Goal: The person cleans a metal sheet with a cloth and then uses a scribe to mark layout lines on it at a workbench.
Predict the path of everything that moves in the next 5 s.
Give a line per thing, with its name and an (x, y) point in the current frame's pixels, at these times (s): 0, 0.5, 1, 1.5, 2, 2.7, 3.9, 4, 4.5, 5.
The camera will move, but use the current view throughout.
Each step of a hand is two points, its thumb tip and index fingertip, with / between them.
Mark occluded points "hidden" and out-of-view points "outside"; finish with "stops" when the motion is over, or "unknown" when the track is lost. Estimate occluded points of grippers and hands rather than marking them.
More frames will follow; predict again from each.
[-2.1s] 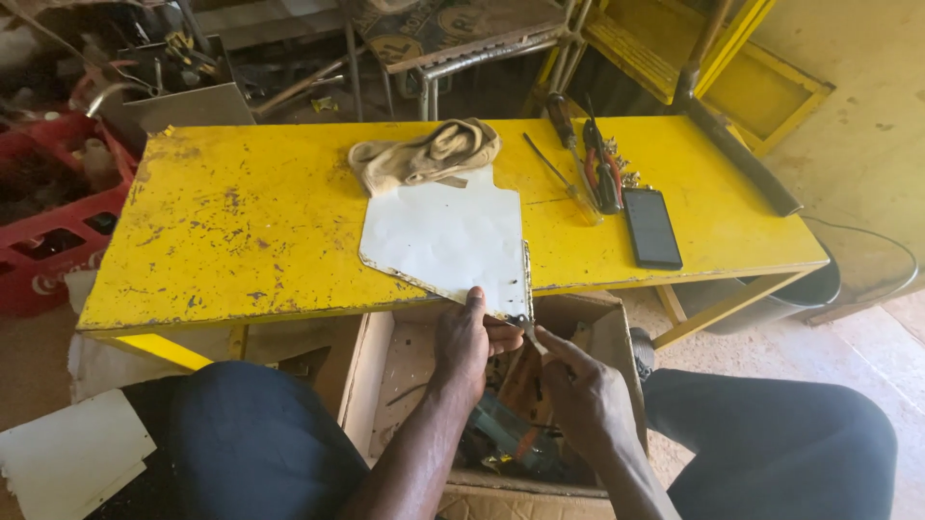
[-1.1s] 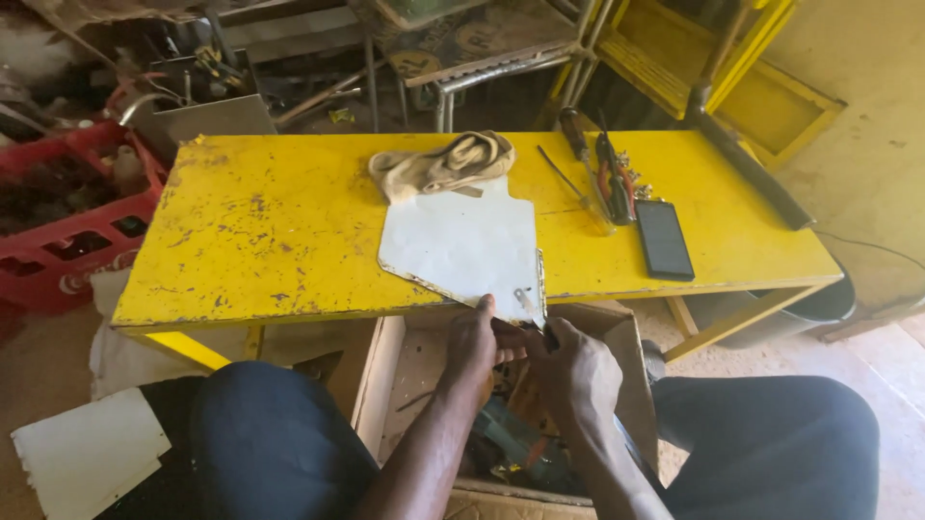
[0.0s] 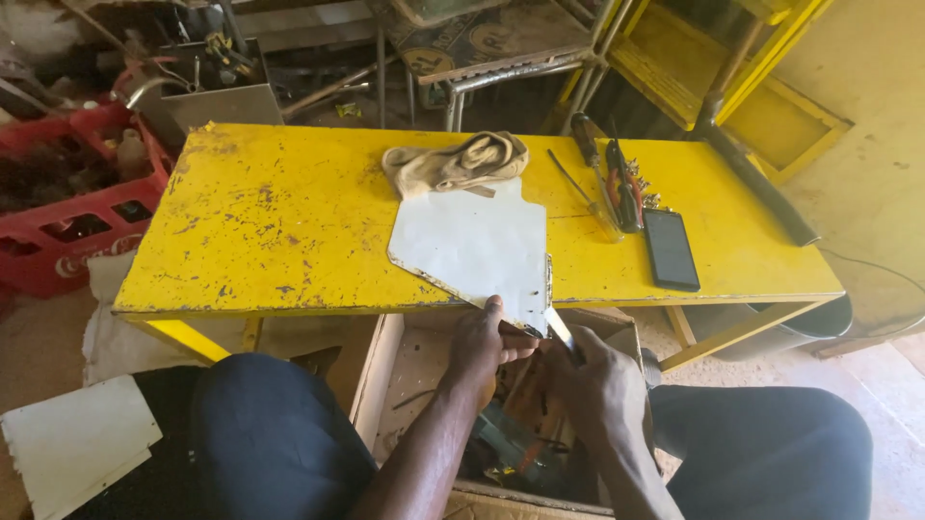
white notched metal sheet: (474, 248) (471, 246) (479, 250) (480, 247) (476, 255) (485, 256) (496, 258) (499, 258) (476, 243) (457, 228)
long thin hacksaw blade (scribe): (564, 335) (546, 334) (524, 374) (586, 328) (562, 319) hidden hidden hidden (539, 311) (649, 391)
left hand: (494, 297)/(524, 313) (494, 301)/(515, 314) (491, 297)/(504, 320) (539, 330)/(546, 346) (532, 336)/(533, 350) (499, 335)/(497, 347) (524, 348)/(520, 348) (516, 342)/(510, 353) (463, 312)/(488, 326) (481, 319)/(490, 321)
right hand: (552, 339)/(558, 328) (526, 331)/(534, 339) (514, 375)/(519, 378) (554, 333)/(565, 357) (531, 326)/(527, 343) (523, 329)/(518, 342) (515, 333)/(506, 349) (510, 329)/(506, 344) (552, 329)/(539, 310) (504, 326)/(494, 318)

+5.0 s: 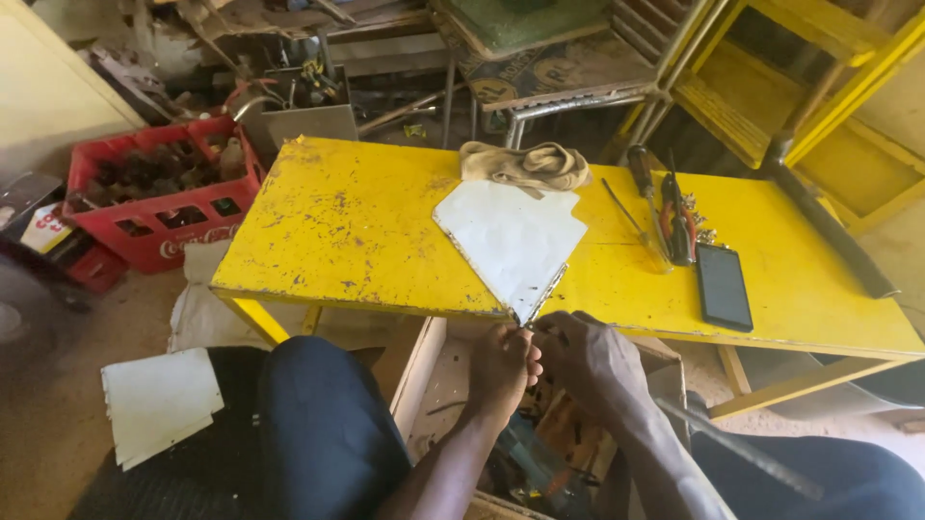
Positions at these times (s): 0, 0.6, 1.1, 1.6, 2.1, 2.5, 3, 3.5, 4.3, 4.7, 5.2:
white notched metal sheet: (510, 240) (546, 210) (546, 210) (514, 223) stops
beige cloth rag: (523, 168) (542, 153) (445, 104) (388, 223) stops
long thin hacksaw blade (scribe): (687, 419) (687, 400) (688, 383) (659, 400) (636, 393) (642, 397) (644, 396) (651, 398) (639, 395) stops
left hand: (523, 330)/(532, 334) (552, 164)/(529, 104) (417, 123)/(400, 128) (510, 290)/(500, 248) (515, 296)/(501, 249) stops
right hand: (545, 338)/(537, 330) (557, 327)/(556, 328) (577, 310)/(569, 306) (539, 326)/(527, 328) (517, 318)/(526, 327) (530, 322)/(530, 329) (528, 328)/(535, 339) (529, 330)/(531, 338) (524, 319)/(528, 332) (527, 327)/(528, 331) (529, 333)/(526, 334)

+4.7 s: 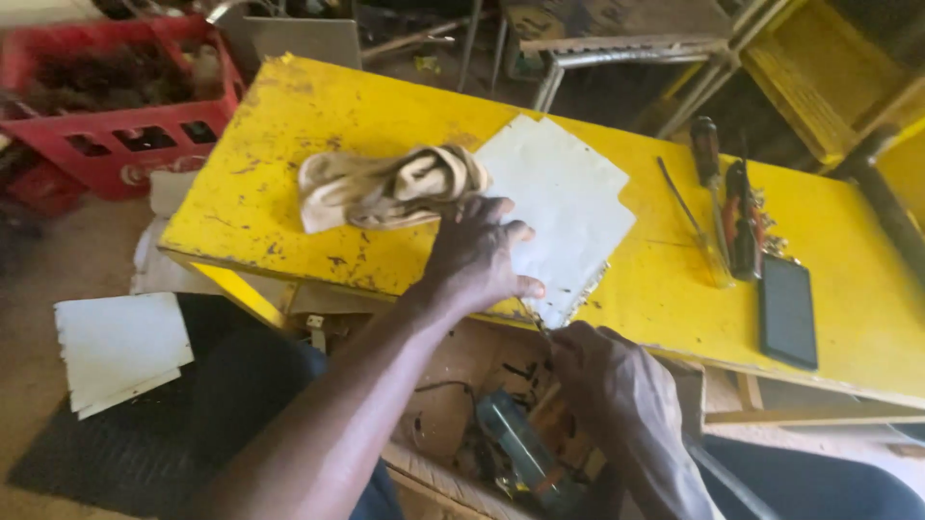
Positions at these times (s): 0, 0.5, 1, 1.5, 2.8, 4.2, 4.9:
long thin hacksaw blade (scribe): (697, 455) (692, 450) (691, 459) (693, 448) (697, 451) (710, 440) (732, 449)
left hand: (542, 295)/(529, 234) (544, 296)/(529, 235) (544, 297)/(530, 233) (547, 296)/(529, 236) (549, 301)/(533, 240) (548, 292)/(532, 234) (534, 321)/(534, 318)
right hand: (557, 344)/(553, 342) (558, 351)/(551, 346) (554, 353)/(543, 340) (559, 349)/(552, 336) (557, 348)/(549, 335) (551, 338)/(557, 325) (590, 333)/(573, 320)

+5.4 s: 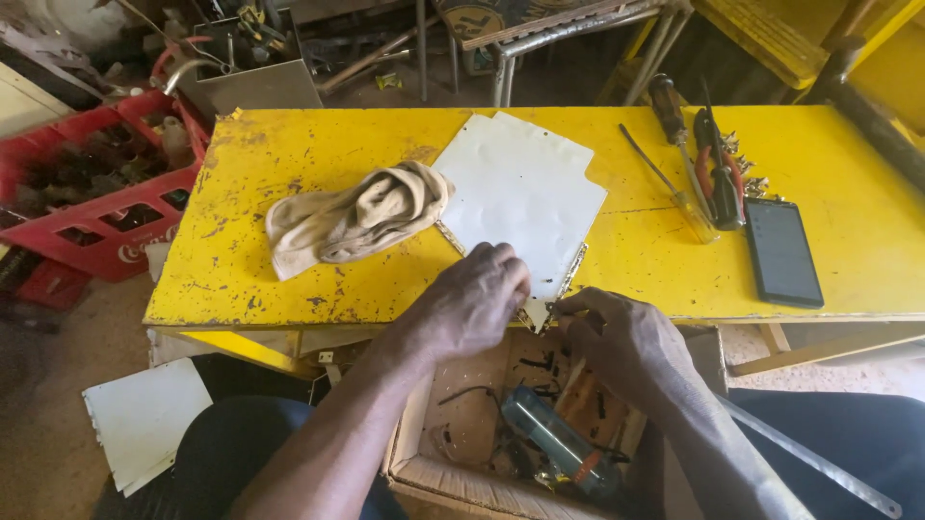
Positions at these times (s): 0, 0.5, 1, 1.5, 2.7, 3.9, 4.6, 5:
long thin hacksaw blade (scribe): (730, 409) (695, 407) (685, 400) (688, 399) (712, 405) (706, 392) (612, 265) (709, 212)
left hand: (517, 295)/(518, 297) (514, 285)/(509, 284) (517, 285)/(514, 292) (514, 284)/(512, 291) (511, 286)/(509, 293) (514, 287)/(515, 291) (513, 322)/(518, 320) (517, 305)/(516, 310)
right hand: (575, 320)/(558, 310) (544, 336)/(530, 329) (544, 327)/(534, 322) (541, 325)/(533, 317) (551, 338)/(547, 327) (525, 337)/(540, 324) (620, 290)/(621, 284) (734, 263)/(710, 226)

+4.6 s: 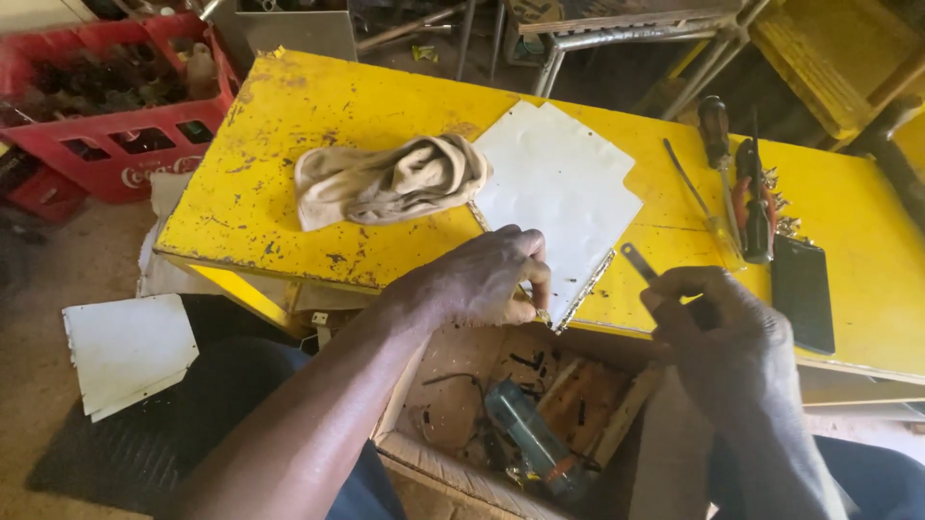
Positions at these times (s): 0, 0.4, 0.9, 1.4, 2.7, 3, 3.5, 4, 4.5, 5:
white notched metal sheet: (556, 199) (555, 199) (559, 199) (560, 198) (556, 168) stops
long thin hacksaw blade (scribe): (647, 274) (759, 238) (746, 343) (739, 349) (718, 178) (717, 192) (728, 179) (726, 189) (737, 192) (737, 189)
left hand: (531, 315)/(536, 314) (538, 299)/(536, 304) (553, 273)/(569, 268) (553, 275)/(580, 259) (563, 260)/(587, 207) (588, 270)/(584, 209) stops
right hand: (651, 301)/(653, 296) (774, 294)/(757, 253) (775, 329)/(813, 233) (735, 310)/(740, 231) (599, 275)/(591, 265) (599, 280)/(589, 272) (588, 281)/(587, 272) (586, 279)/(584, 268) (599, 273)/(590, 275) (593, 274)/(585, 268)

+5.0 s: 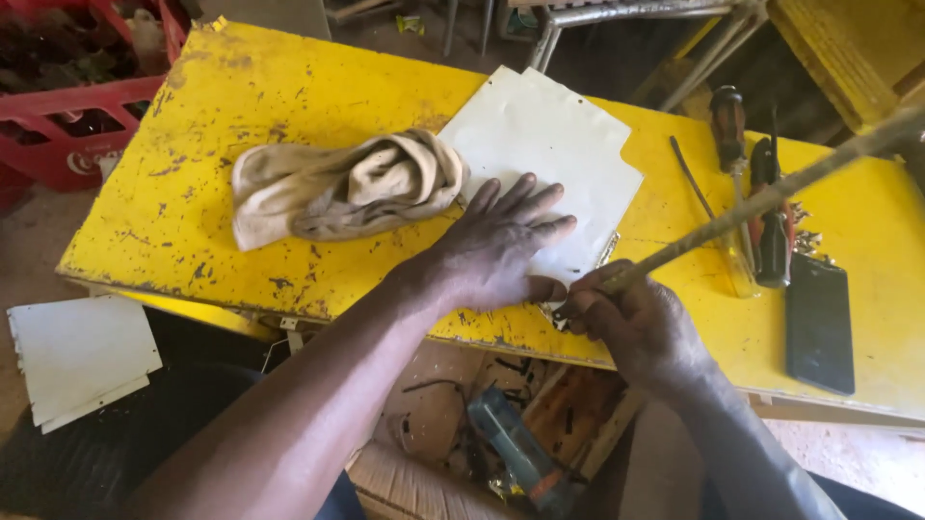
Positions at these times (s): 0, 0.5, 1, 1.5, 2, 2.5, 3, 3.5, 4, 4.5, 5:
white notched metal sheet: (541, 170) (541, 170) (541, 169) (540, 171) (547, 177) (557, 176) (561, 180) (555, 177) stops
long thin hacksaw blade (scribe): (752, 207) (742, 204) (751, 193) (754, 192) (775, 192) (771, 204) (796, 179) (852, 174) (816, 172) (797, 166) (798, 164)
left hand: (574, 291)/(573, 218) (581, 293)/(572, 219) (574, 289)/(574, 216) (576, 289)/(571, 217) (548, 297)/(552, 290) (553, 334)/(563, 310) (540, 260)/(520, 287) (568, 291)/(584, 265) (557, 295)/(578, 273) (560, 292)/(574, 273) (563, 289)/(578, 269)
right hand: (578, 296)/(570, 288) (576, 300)/(571, 288) (580, 300)/(573, 288) (577, 301)/(572, 290) (607, 276)/(595, 269) (605, 267)/(595, 261) (608, 279)/(596, 272) (606, 279)/(611, 262) (597, 280)/(597, 262) stops

